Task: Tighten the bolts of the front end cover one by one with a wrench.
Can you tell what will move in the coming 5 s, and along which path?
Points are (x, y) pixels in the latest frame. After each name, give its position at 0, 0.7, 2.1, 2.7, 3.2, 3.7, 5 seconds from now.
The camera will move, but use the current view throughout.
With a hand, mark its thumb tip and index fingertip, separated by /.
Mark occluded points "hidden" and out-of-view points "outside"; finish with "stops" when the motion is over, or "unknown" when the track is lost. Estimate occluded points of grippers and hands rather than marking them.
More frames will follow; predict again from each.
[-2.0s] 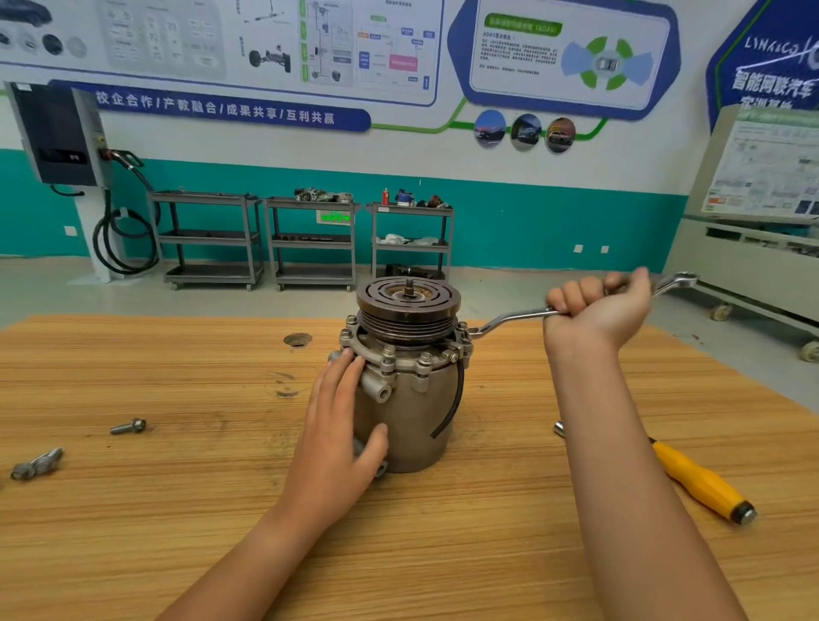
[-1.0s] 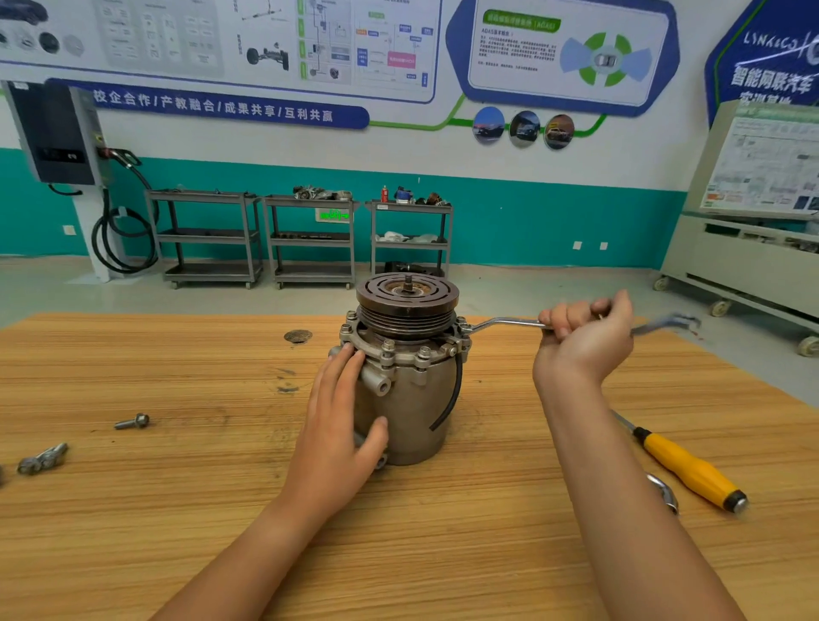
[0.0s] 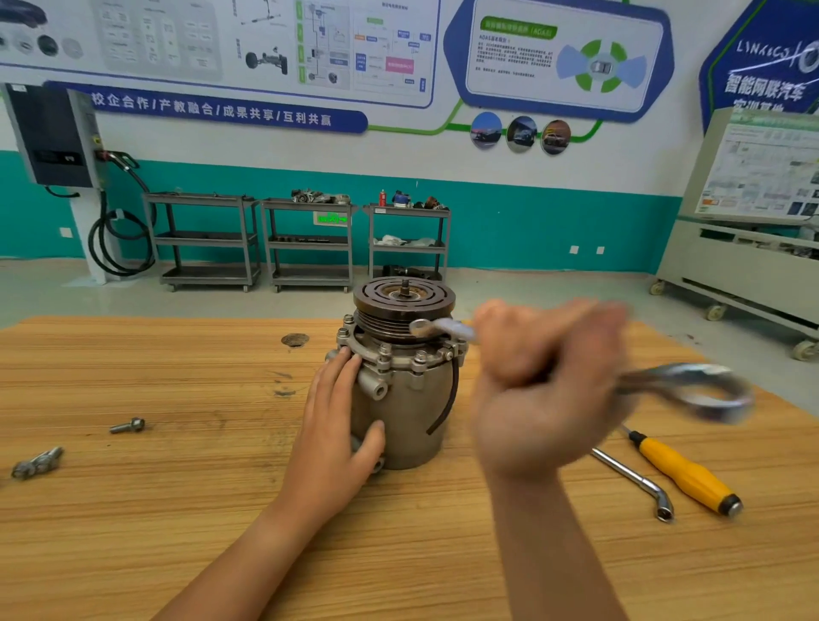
silver offset ring wrench: (563, 364) (575, 321) (589, 326) (572, 351) (423, 416) (583, 334) (426, 357)
right hand: (531, 272)/(492, 367) (613, 280)/(593, 312) (659, 287)/(619, 309) (622, 317)/(603, 343) (383, 372)/(379, 429) (649, 297)/(614, 320) (389, 305)/(377, 370)

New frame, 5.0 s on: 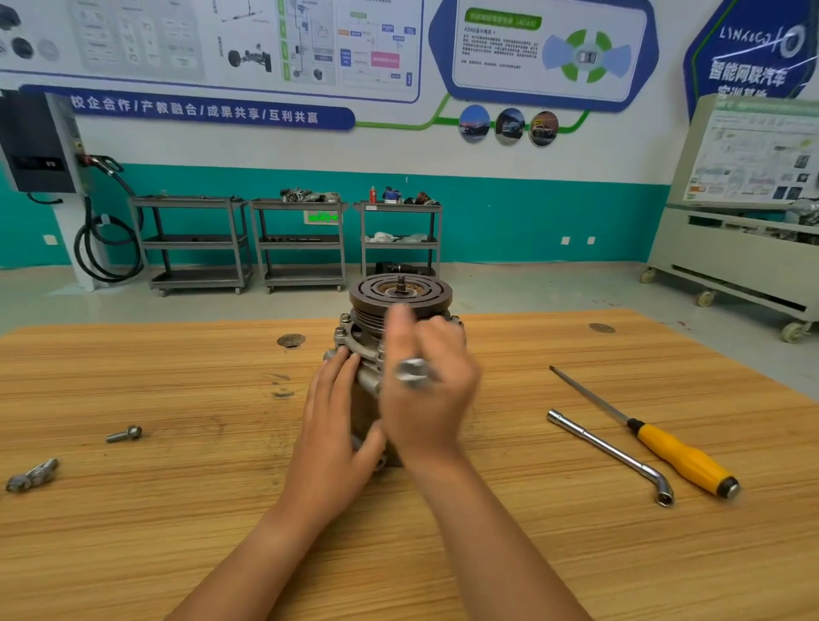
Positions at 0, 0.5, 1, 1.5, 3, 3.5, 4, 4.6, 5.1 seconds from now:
silver offset ring wrench: (426, 353) (585, 306) (556, 296) (561, 332) (560, 302) (557, 297) (524, 278) (570, 353) (392, 358)
left hand: (387, 414)/(365, 351) (381, 415)/(360, 349) (380, 417)/(358, 349) (380, 416)/(358, 348) (379, 419)/(359, 350) (378, 418)/(357, 350) (378, 417)/(359, 351) (377, 417)/(358, 349) (383, 414)/(361, 386)
right hand: (388, 303)/(378, 369) (641, 270)/(625, 289) (590, 262)/(591, 275) (603, 303)/(603, 322) (601, 268)/(595, 280) (588, 264)/(588, 273) (541, 231)/(547, 242) (613, 313)/(599, 341) (336, 320)/(352, 373)

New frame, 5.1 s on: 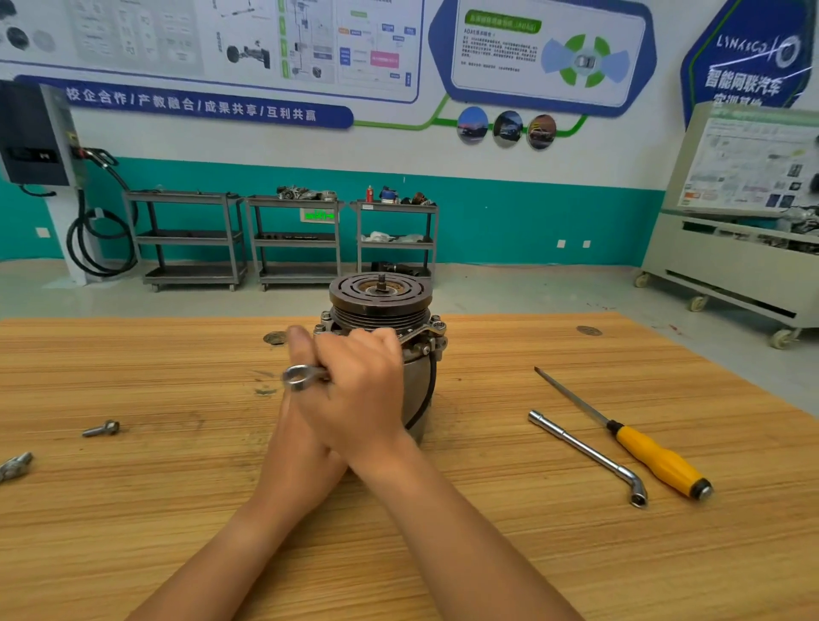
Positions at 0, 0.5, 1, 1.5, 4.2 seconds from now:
silver offset ring wrench: (365, 355) (555, 284) (526, 298) (507, 380) hidden
left hand: (360, 411)/(341, 384) (358, 414)/(337, 344) stops
right hand: (308, 316)/(325, 369) (631, 230)/(598, 240) (566, 260)/(560, 265) (530, 357)/(501, 385) unknown

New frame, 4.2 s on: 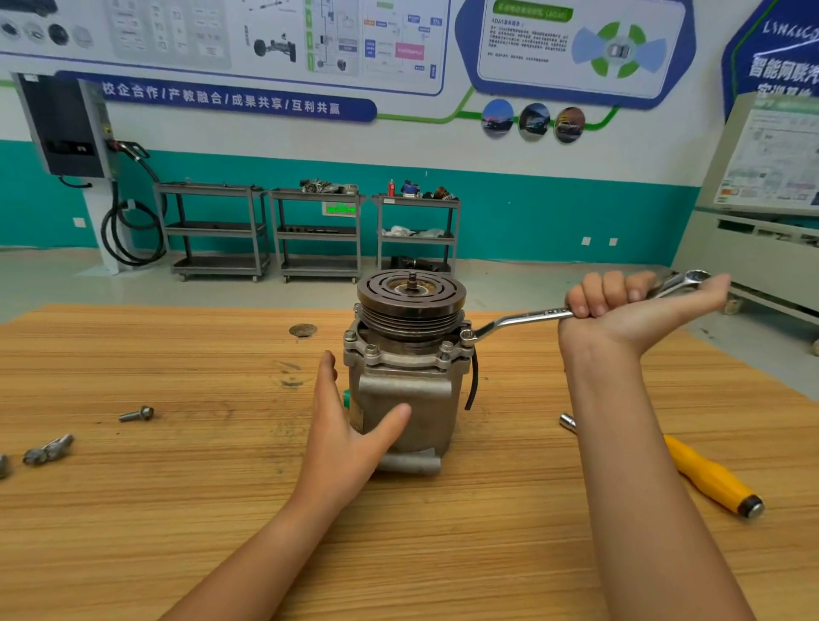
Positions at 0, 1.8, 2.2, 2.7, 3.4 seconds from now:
silver offset ring wrench: hidden (375, 376) (471, 284) (585, 297) (580, 306)

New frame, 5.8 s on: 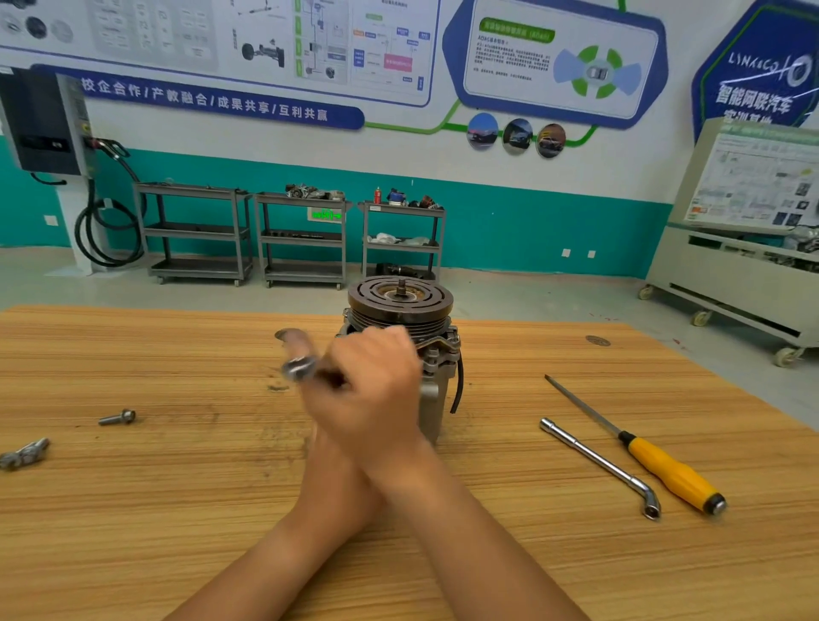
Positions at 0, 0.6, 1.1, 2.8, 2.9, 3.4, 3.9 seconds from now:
silver offset ring wrench: (374, 357) (581, 316) (540, 318) (519, 281) (628, 277) (558, 320) (527, 309)
right hand: (301, 325)/(331, 376) (649, 266)/(630, 289) (581, 277)/(583, 295) (498, 220)/(473, 294) (684, 216)/(673, 262) (610, 277)/(601, 289) (567, 270)/(565, 284)

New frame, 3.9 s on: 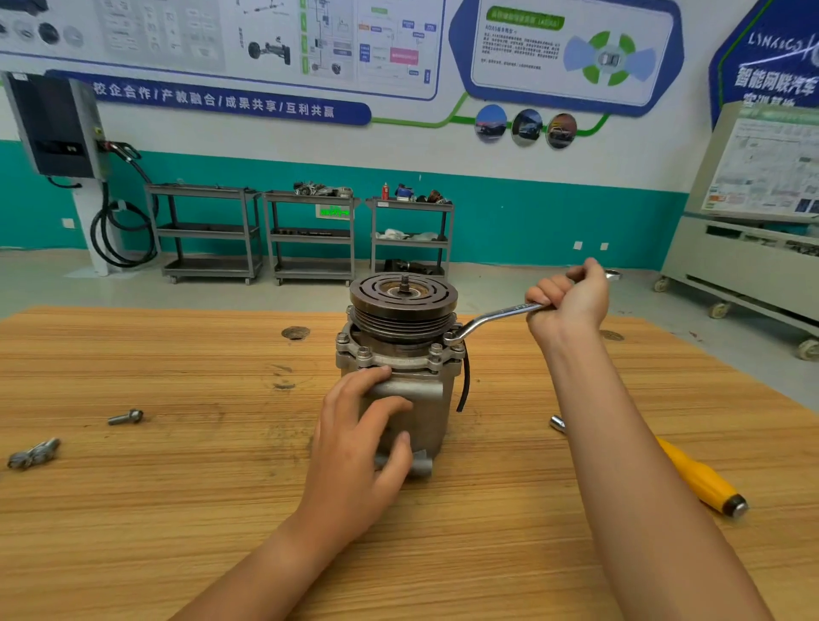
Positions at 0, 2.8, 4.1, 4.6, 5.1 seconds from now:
silver offset ring wrench: (535, 305) (611, 345) (585, 352) (589, 360) (576, 324)
left hand: (407, 429)/(405, 406) (438, 392)/(357, 337) (417, 404)/(355, 341) (411, 403)/(356, 343) (410, 405)/(362, 342)
right hand: (577, 264)/(575, 278) (667, 303)/(642, 361) (599, 314)/(600, 372) (635, 321)/(619, 383) (616, 287)/(609, 262)

